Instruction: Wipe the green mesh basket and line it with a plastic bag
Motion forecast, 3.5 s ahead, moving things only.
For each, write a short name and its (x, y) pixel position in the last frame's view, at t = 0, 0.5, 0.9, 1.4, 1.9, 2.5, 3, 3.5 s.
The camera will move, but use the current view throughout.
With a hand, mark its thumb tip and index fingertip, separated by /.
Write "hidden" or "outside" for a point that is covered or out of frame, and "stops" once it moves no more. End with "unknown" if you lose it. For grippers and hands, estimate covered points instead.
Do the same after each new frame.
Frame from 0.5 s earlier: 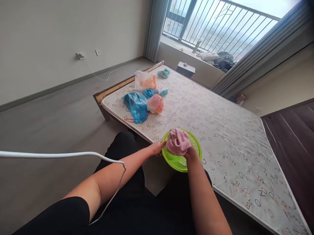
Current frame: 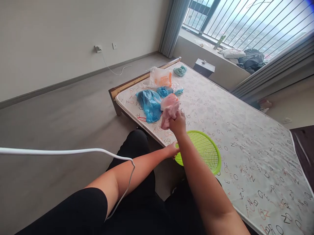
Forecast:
green mesh basket: (199, 152) (201, 154) (200, 147) (208, 150) stops
pink cloth: (169, 116) (163, 129) stops
right hand: (173, 119)/(174, 112) (187, 137)/(185, 131) (214, 162)/(218, 160) (211, 164)/(211, 160) stops

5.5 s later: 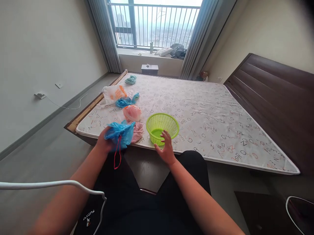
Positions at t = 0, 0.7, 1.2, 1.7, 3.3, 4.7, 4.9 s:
blue plastic bag with red drawstring: (121, 134) (150, 152) (148, 153) (154, 155) (121, 120) (116, 119) (116, 119)
white plastic bag with red contents: (132, 114) (132, 114) (132, 114) (132, 114) (132, 114) (131, 111) (133, 120)
left hand: (114, 125)/(118, 127) (135, 140)/(139, 141) (138, 142)/(139, 142) (150, 155)/(149, 148) (107, 113)/(104, 111) (130, 108)/(129, 107) (126, 119)/(124, 121)
right hand: (155, 146)/(162, 132) (156, 147)/(155, 144) (157, 147)/(155, 142) (158, 150)/(156, 147) (147, 154)/(145, 145) (141, 158)/(140, 156) (142, 146)/(139, 146)

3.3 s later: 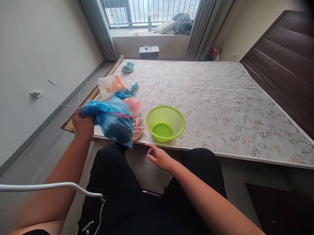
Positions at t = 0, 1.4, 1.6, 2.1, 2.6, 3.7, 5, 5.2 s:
white plastic bag with red contents: (133, 106) (129, 104) (132, 116) (140, 148) (150, 162) (146, 156) (145, 162) (144, 159)
left hand: (96, 112)/(92, 110) (126, 103)/(124, 101) (120, 118)/(118, 120) (133, 151)/(133, 151) (141, 154)/(142, 148) (137, 146)/(137, 147) stops
right hand: (148, 157)/(145, 146) (142, 159)/(141, 156) (142, 147)/(138, 147) (141, 151)/(143, 137) (150, 156)/(153, 150) unknown

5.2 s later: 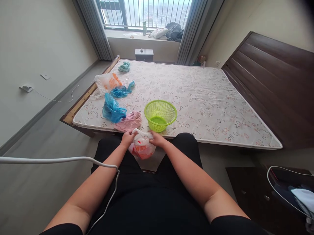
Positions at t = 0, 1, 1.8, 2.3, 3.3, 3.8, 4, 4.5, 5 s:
white plastic bag with red contents: (142, 146) (142, 142) (146, 142) (147, 144) (146, 144) (146, 153) (147, 153) (143, 145) (148, 143)
left hand: (138, 132)/(137, 134) (129, 130)/(126, 129) (144, 140)/(144, 138) unknown
right hand: (149, 141)/(147, 133) (154, 134)/(153, 132) (151, 131)/(150, 131) (149, 134)/(146, 134) (142, 146)/(136, 145) (142, 136)/(140, 137) (144, 135)/(142, 137) (153, 132)/(151, 133) (160, 133)/(158, 133)

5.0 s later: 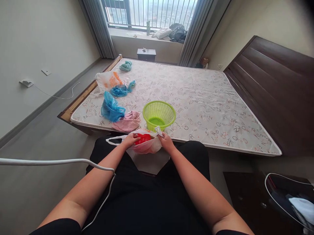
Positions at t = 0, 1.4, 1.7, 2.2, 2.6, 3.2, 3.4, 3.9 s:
white plastic bag with red contents: (145, 144) (149, 143) (150, 143) (156, 141) (147, 142) (148, 160) (147, 156) (149, 158)
left hand: (143, 138)/(142, 136) (142, 136)/(141, 132) (128, 133)/(126, 130) (127, 137)/(126, 136) (130, 130)/(131, 136) (141, 137)/(147, 149) (145, 135)/(149, 141) (150, 142)/(150, 144)
right hand: (158, 135)/(156, 135) (158, 133)/(156, 133) (162, 132)/(160, 132) (176, 130)/(174, 130) (164, 134)/(163, 131) (144, 147)/(142, 139) (150, 141)/(146, 139) (154, 136)/(157, 133)

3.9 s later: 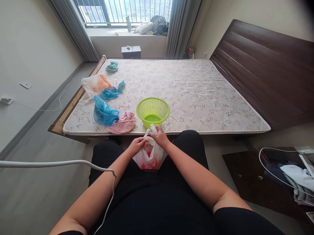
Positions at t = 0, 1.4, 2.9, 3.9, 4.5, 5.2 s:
white plastic bag with red contents: (149, 155) (147, 156) (145, 153) (148, 151) (146, 155) (147, 148)
left hand: (147, 140)/(149, 142) (150, 145)/(149, 146) (148, 142)/(147, 142) (149, 140)/(149, 140) (145, 138)/(145, 139) (135, 134)/(135, 135)
right hand: (151, 133)/(154, 130) (148, 138)/(145, 135) (146, 147)/(147, 140) unknown

